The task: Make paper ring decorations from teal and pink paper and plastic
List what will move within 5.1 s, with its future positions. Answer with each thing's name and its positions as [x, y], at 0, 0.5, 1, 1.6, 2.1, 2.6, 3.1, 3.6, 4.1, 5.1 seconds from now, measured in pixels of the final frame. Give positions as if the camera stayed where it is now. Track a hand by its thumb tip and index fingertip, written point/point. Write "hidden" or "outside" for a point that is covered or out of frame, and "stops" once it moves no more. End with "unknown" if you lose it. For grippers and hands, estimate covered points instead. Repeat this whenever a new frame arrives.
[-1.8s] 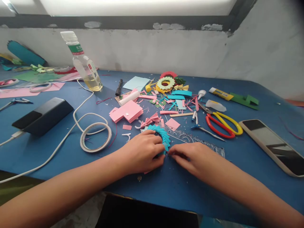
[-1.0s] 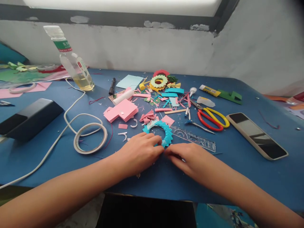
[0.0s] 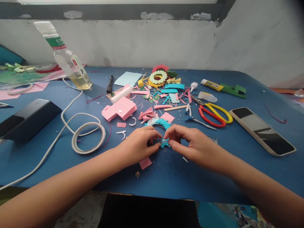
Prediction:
left hand: [158, 145]/[162, 141] [160, 141]/[162, 142] [159, 141]/[162, 142] [155, 149]/[155, 150] [156, 145]/[160, 146] [161, 144]/[159, 146] [159, 143]/[160, 144] [153, 155]/[160, 153] [153, 155]/[162, 153] [158, 156]/[164, 152]
right hand: [170, 142]/[165, 143] [169, 137]/[169, 139] [170, 153]/[168, 155] [171, 157]/[169, 161] [171, 161]/[167, 163] [170, 161]/[166, 165] [173, 158]/[167, 158] [174, 158]/[171, 160] [174, 152]/[171, 153] [165, 142]/[162, 145]

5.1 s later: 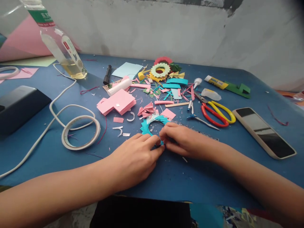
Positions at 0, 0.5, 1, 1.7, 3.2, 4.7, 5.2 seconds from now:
teal spiky paper ring: [156, 130] [155, 129] [156, 130] [158, 130] [162, 123] [158, 133] [155, 133]
left hand: [157, 156]/[163, 151] [157, 156]/[162, 151] [157, 150]/[161, 147] [155, 143]/[160, 141] [164, 143]/[163, 146] [154, 145]/[150, 146] [81, 110]/[88, 111]
right hand: [164, 141]/[162, 144] [165, 141]/[163, 143] [165, 137]/[164, 139] [165, 135]/[163, 135] [167, 131]/[161, 133] [165, 136]/[160, 138] [161, 135]/[159, 138]

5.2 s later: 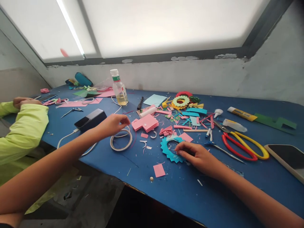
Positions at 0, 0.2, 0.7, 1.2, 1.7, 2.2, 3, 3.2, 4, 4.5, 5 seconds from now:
thin red string: [130, 113] [130, 113] [129, 113] [144, 115] [188, 146] [189, 146] [190, 142] [190, 148] [191, 143] [190, 142] [188, 146]
left hand: [127, 124]/[129, 125] [126, 114]/[126, 114] [129, 114]/[128, 112] [143, 112]/[143, 112] [186, 150]/[181, 146] [188, 157]/[183, 149] [186, 151]/[177, 150] [188, 154]/[181, 156] [182, 142]/[181, 145] [182, 139]/[174, 139] [182, 147]/[181, 148]
right hand: [178, 151]/[176, 154] [177, 150]/[176, 154] [178, 150]/[176, 153] [180, 148]/[177, 150] [186, 144]/[180, 150] [190, 140]/[189, 144] [196, 137]/[196, 140] [194, 138]/[194, 141] [197, 139]/[197, 146] [191, 145]/[192, 151] [191, 144]/[192, 149]

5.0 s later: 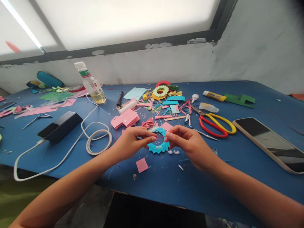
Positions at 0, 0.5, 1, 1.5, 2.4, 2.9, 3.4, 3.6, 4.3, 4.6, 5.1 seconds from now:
thin red string: [161, 137] [161, 133] [161, 131] [163, 132] [164, 134] [160, 152] [159, 159] [169, 143] [161, 134] [159, 133] [150, 129]
left hand: [157, 139]/[158, 140] [157, 136]/[154, 141] [155, 135]/[153, 140] [155, 137]/[152, 141] [156, 140]/[155, 146] [167, 195]/[143, 185] unknown
right hand: [165, 134]/[168, 139] [168, 130]/[167, 136] [169, 130]/[169, 136] [171, 127]/[170, 133] [169, 128]/[170, 135] [162, 142]/[164, 148] [162, 150]/[163, 156] [172, 142]/[171, 148] [169, 135]/[170, 142] [166, 135]/[167, 141] [187, 122]/[190, 121]

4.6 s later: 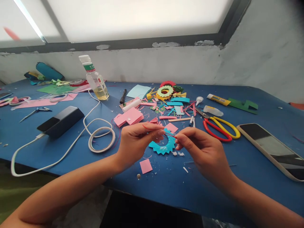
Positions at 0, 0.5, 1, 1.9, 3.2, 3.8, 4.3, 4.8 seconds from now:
thin red string: [170, 134] [160, 129] [168, 122] [162, 108] [170, 126] [174, 126] [170, 119] [172, 131]
scissors with red and yellow handles: [215, 124] [215, 124] [213, 123] [216, 116] [200, 132] [194, 134] [206, 123] [211, 126]
left hand: [163, 132]/[165, 130] [158, 127]/[161, 127] [166, 116]/[171, 119] [161, 97]/[161, 105] [170, 121]/[171, 127] [175, 123]/[174, 128] [170, 113]/[169, 115] [170, 132]/[170, 133]
right hand: [177, 136]/[177, 143] [194, 124]/[196, 123] [209, 123]/[219, 126] [207, 126]/[209, 116] [197, 145]/[194, 127] [193, 145]/[197, 137] [205, 128]/[211, 126] [189, 129]/[185, 131]

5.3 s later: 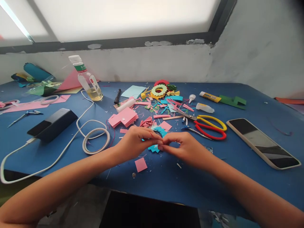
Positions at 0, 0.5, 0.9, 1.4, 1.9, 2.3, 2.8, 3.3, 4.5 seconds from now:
thin red string: [161, 142] [156, 147] [156, 152] [162, 153] [165, 144] [162, 133] [163, 137] [165, 132] [153, 128]
left hand: [161, 142]/[165, 145] [152, 159]/[158, 154] [150, 162]/[150, 160] [165, 167]/[162, 175] [169, 149]/[165, 152] [160, 136]/[156, 141] [166, 144]/[164, 140] [160, 138]/[160, 140] [154, 129]/[155, 132]
right hand: [160, 147]/[160, 150] [163, 144]/[159, 145] [163, 146]/[157, 147] [168, 141]/[163, 141] [173, 144]/[166, 142] [173, 139]/[167, 136] [168, 139]/[163, 137] [175, 131]/[172, 132] [178, 140]/[180, 142]

